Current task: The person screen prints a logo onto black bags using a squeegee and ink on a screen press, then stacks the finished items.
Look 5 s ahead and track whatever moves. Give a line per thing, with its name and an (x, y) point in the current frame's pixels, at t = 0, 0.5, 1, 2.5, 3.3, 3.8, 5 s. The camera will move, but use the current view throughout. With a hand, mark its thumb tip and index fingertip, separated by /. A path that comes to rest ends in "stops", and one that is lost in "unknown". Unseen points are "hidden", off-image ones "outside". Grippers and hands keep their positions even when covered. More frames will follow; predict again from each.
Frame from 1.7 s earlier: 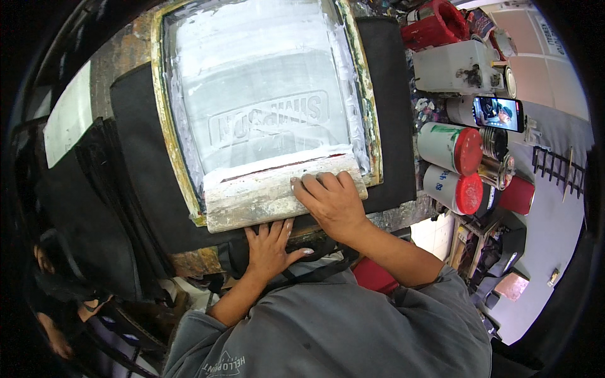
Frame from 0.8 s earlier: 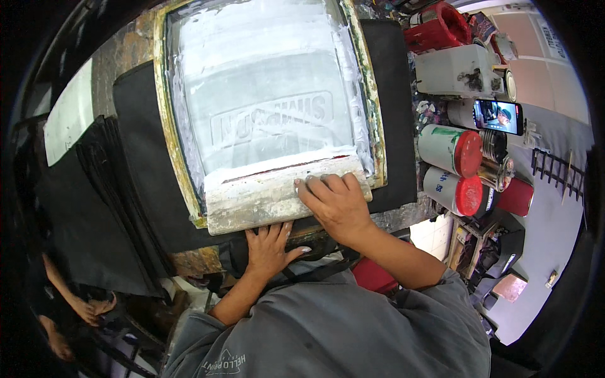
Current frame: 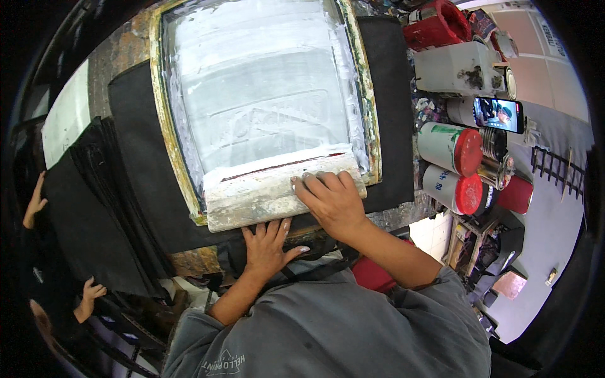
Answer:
left hand: (304, 250)/(285, 218) (305, 250)/(287, 216) (240, 230)/(192, 221) (246, 223)/(195, 209) (248, 226)/(191, 213) (247, 225)/(191, 213) (242, 224)/(187, 212)
right hand: (308, 201)/(298, 181) (313, 202)/(299, 179) (317, 203)/(300, 179) (325, 209)/(303, 181) (319, 204)/(301, 180) (320, 202)/(301, 179) (313, 200)/(299, 181)

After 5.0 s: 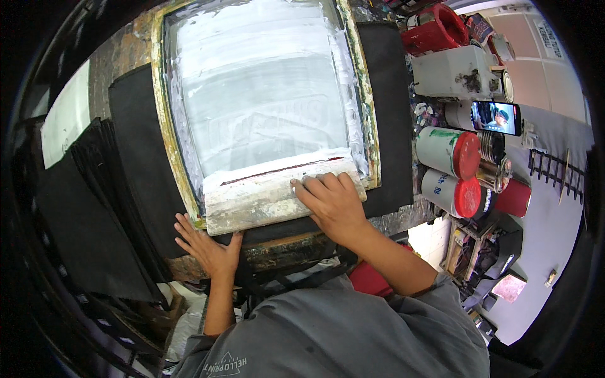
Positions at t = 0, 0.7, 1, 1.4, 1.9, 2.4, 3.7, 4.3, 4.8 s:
wooden squeegee: (284, 197) (273, 149) (277, 139) (282, 168) (266, 102) (263, 63) (276, 160) (277, 182) (279, 188)
screen printing frame: (265, 100) (259, 90) stops
left hand: (241, 229)/(186, 216) (224, 216)/(187, 203) (222, 212)/(192, 199) (223, 211)/(195, 198) (223, 217)/(195, 203) (216, 143)/(165, 104) (244, 173)/(219, 169) (229, 217)/(175, 193) (225, 217)/(191, 193)
right hand: (312, 205)/(298, 186) (300, 152)/(291, 140) (299, 151)/(297, 127) (306, 177)/(303, 154) (292, 108)/(283, 88) (284, 71)/(276, 49) (327, 149)/(323, 142) (316, 180)/(304, 161) (314, 196)/(301, 175)

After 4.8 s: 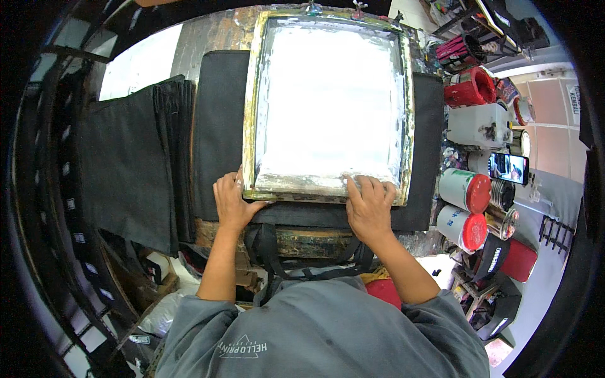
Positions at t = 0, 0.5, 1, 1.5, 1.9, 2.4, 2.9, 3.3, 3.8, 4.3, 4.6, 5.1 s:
wooden squeegee: (325, 184) (327, 187) (329, 185) (332, 178) (334, 171) (336, 154) (341, 144) (359, 19) (384, 1) outside outside outside
screen printing frame: (330, 102) (329, 103) (333, 102) (336, 97) (338, 93) (339, 87) (342, 84) (346, 71) (351, 44) (349, 22) stops
black tote bag: (320, 136) (320, 136) (320, 136) (320, 136) (320, 136) (320, 136) (320, 136) (320, 136) (320, 137) (321, 136) (317, 142) (213, 153)
left hand: (266, 199)/(245, 168) (263, 203)/(241, 169) (264, 203)/(230, 164) (256, 197)/(219, 156) (254, 194)/(211, 151) (248, 185)/(201, 140) (240, 176)/(192, 131) (223, 169)/(189, 147) (226, 165)/(195, 153) (229, 165)/(197, 151) (223, 144)/(212, 131) (97, 133)/(92, 116)
right hand: (351, 199)/(347, 178) (354, 204)/(351, 181) (362, 203)/(359, 178) (374, 199)/(374, 171) (381, 194)/(383, 163) (383, 181)/(403, 144) (356, 166)/(417, 139) (389, 48)/(453, 33) outside/(469, 41) outside/(466, 4) outside outside

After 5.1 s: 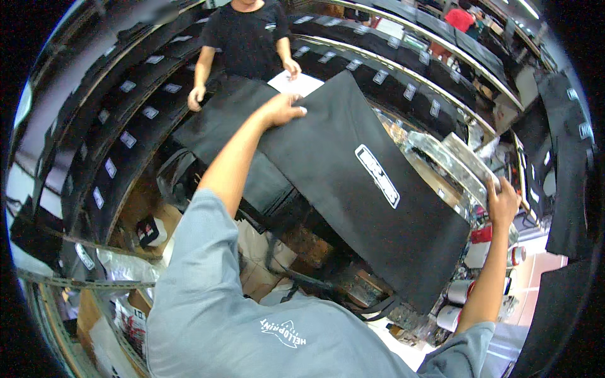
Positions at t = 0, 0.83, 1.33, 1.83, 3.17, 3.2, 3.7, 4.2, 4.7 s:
wooden squeegee: (475, 164) (512, 162) hidden hidden (497, 166) (495, 164) (467, 159) (475, 174) (476, 175)
screen printing frame: (448, 172) (463, 175) hidden hidden (465, 184) (467, 178) (449, 172) (459, 189) (462, 189)
black tote bag: (364, 194) (271, 164) (271, 164) (271, 164) hidden hidden hidden hidden hidden
translucent sheet with green print: hidden hidden outside outside (171, 338) (170, 331) (355, 233) (414, 239) (415, 236)
left hand: (304, 114)/(301, 100) (307, 224)/(299, 215) (196, 312)/(195, 313) (219, 326)/(213, 327) (211, 342)/(195, 335) (214, 334)/(196, 325) (359, 261)/(375, 238) (433, 270)/(433, 245) unknown
right hand: (488, 180)/(502, 179) (504, 176)/(511, 170) unknown

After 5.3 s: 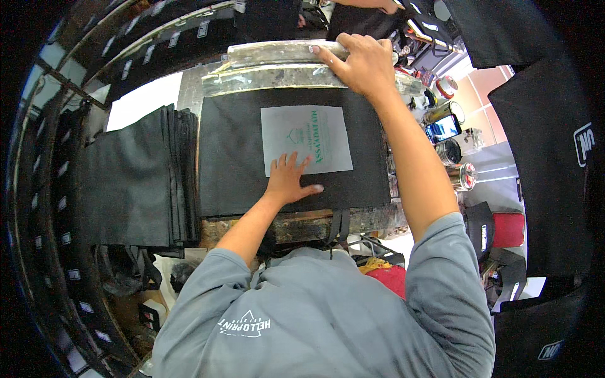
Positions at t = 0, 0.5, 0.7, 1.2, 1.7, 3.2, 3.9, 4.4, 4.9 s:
wooden squeegee: (307, 53) (307, 97) (305, 143) (309, 135) (300, 120) (300, 166) (299, 155) (293, 155) (310, 126)
screen printing frame: (304, 76) (302, 89) (303, 112) (300, 120) (298, 120) (300, 120) (300, 120) (300, 120) (307, 103)
left hand: (321, 190)/(308, 157) (233, 146)/(255, 127) (229, 174)/(258, 173) (238, 181)/(263, 184) (238, 182)/(265, 187) (284, 168)/(271, 159) (245, 184)/(225, 164) (234, 181)/(216, 165) (234, 150)/(216, 130)
right hand: (316, 52)/(344, 50) (315, 99)/(339, 89) (327, 152)/(326, 133) (329, 147)/(330, 126) (321, 127)/(317, 115) (325, 160)/(321, 156) (298, 164)/(308, 153) (292, 162)/(299, 156) (310, 136)/(330, 119)

